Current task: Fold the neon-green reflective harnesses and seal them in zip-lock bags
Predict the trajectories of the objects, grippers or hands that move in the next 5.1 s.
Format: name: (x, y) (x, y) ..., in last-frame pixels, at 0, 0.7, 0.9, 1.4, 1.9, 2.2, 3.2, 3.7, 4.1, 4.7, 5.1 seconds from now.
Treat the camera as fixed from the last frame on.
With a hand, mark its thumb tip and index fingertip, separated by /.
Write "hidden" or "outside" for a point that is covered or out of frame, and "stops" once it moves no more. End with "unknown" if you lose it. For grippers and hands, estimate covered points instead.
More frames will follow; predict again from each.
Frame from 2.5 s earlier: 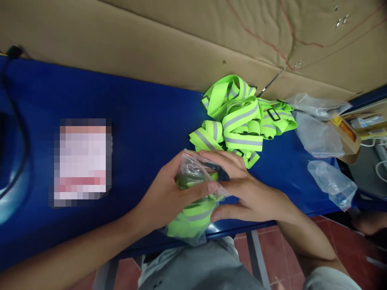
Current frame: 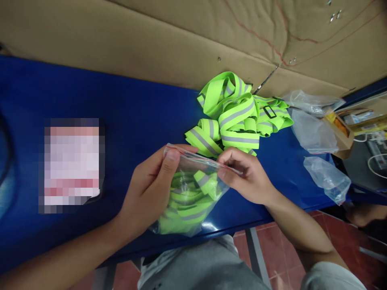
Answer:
neon-green reflective harness: (189, 201) (188, 207) (187, 208) (194, 217) (196, 218) (196, 218) (265, 187) (291, 164) stops
clear zip-lock bag: (190, 189) (190, 195) (189, 196) (196, 206) (197, 207) (197, 208) (265, 183) (293, 161) stops
neon-green reflective harness: (219, 139) (219, 139) (219, 139) (219, 139) (219, 139) (219, 139) (219, 139) (219, 139) (213, 141) (211, 152) (206, 177)
left hand: (179, 147)/(194, 154) (190, 151)/(199, 165) (191, 152)/(200, 161) (204, 164)/(208, 167) (202, 171)/(200, 178) (201, 171)/(204, 178) (196, 163)/(197, 142) (198, 164)/(203, 151) (202, 154)/(205, 127) (188, 138)/(184, 121) (212, 177)/(207, 139)
right hand: (216, 171)/(222, 174) (211, 177)/(218, 177) (210, 176)/(216, 177) (211, 180)/(216, 181) (209, 180)/(215, 181) (206, 181)/(212, 182) (290, 162)/(289, 162) (314, 136)/(312, 134) (246, 148)/(235, 141) (235, 140)/(227, 149) (240, 158)/(208, 168)

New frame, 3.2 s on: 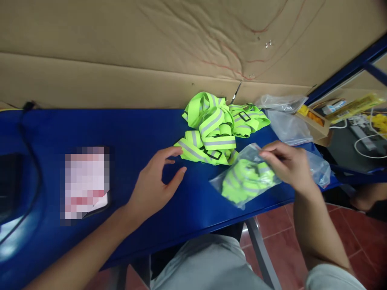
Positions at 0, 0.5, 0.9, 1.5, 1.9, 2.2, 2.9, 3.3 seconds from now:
neon-green reflective harness: (248, 180) (267, 159) stops
clear zip-lock bag: (247, 176) (270, 154) stops
neon-green reflective harness: (207, 149) (207, 149) (201, 148) (200, 157) (196, 179) (192, 175) (192, 162) (188, 157)
left hand: (183, 167)/(181, 150) (186, 168)/(188, 157) (190, 160)/(190, 138) (171, 147)/(169, 135) (194, 175)/(180, 145) (178, 157)/(167, 139) (199, 194)/(201, 183) (195, 184)/(195, 176)
right hand: (260, 154)/(262, 155) (285, 130)/(285, 129) (216, 148)/(210, 144) (206, 143)/(206, 152) (207, 155)/(192, 169) (204, 169)/(207, 170) (202, 184)/(199, 177) (199, 201)/(191, 173)

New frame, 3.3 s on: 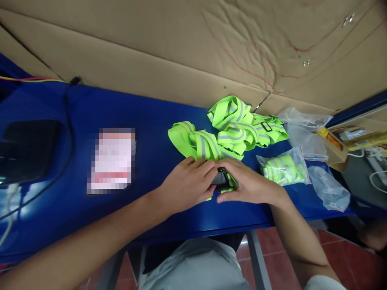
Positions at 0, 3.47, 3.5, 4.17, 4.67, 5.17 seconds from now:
neon-green reflective harness: (204, 155) (218, 207) (215, 203) (208, 199) (207, 197) (209, 200)
left hand: (213, 182)/(214, 174) (204, 137)/(194, 115) (212, 143)/(204, 123) (223, 158)/(220, 148) (224, 160)/(220, 148) (231, 165)/(223, 131)
right hand: (216, 200)/(212, 170) (319, 158)/(346, 117) (300, 155)/(317, 115) (241, 151)/(243, 119) (240, 151)/(236, 125) (226, 184)/(235, 132)

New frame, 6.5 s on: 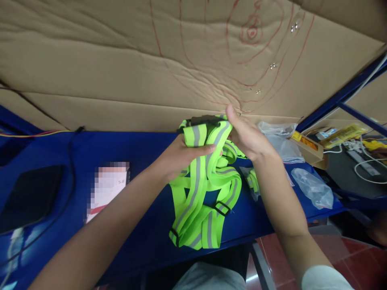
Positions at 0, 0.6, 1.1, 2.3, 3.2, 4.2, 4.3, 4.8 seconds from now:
neon-green reflective harness: (204, 184) (210, 183) (210, 174) (214, 174) (206, 172) (211, 158) (212, 166) (205, 156)
left hand: (222, 146)/(218, 134) (226, 167)/(226, 154) (214, 124)/(213, 129) (230, 149)/(229, 154) (225, 143)/(225, 138) (224, 143)/(230, 148) (226, 152)/(231, 150) (223, 143)/(224, 139)
right hand: (221, 109)/(212, 133) (229, 107)/(225, 116) (223, 116)/(213, 122) (219, 118)/(219, 115) (215, 132)/(217, 127) (223, 130)/(214, 115) (224, 134)/(205, 122) (221, 139)/(213, 121)

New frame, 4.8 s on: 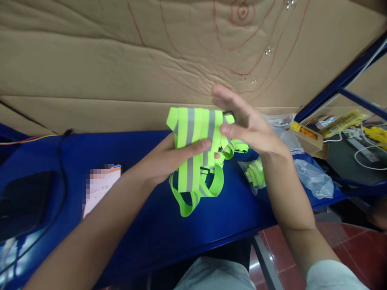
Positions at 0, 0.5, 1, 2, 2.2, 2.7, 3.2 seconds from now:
neon-green reflective harness: (197, 153) (201, 158) (182, 128) (174, 128) (199, 140) (200, 149) (200, 144)
left hand: (215, 138)/(218, 134) (195, 137)/(203, 128) (164, 98)/(186, 98) (171, 103)/(177, 107) (201, 131)/(198, 117) (187, 123)/(191, 120) (224, 156)/(217, 137)
right hand: (212, 134)/(203, 114) (207, 135)/(182, 120) (212, 126)/(199, 125) (186, 155)/(191, 154) (224, 112)/(227, 88) (192, 137)/(191, 117) (201, 115)/(203, 111)

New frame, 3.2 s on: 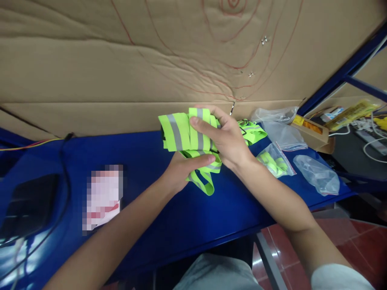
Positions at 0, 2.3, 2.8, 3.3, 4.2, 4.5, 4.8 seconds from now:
neon-green reflective harness: (192, 143) (270, 187) (263, 200) (245, 195) (229, 195) (221, 199) (219, 209)
clear zip-lock bag: (286, 136) (286, 136) (310, 125) (267, 145) (168, 195) (167, 198) (169, 201)
right hand: (189, 114)/(194, 109) (264, 200)/(265, 178) (264, 208)/(264, 190) (248, 201)/(245, 183) (227, 206)/(223, 186) (221, 205)/(213, 181) (223, 213)/(207, 196)

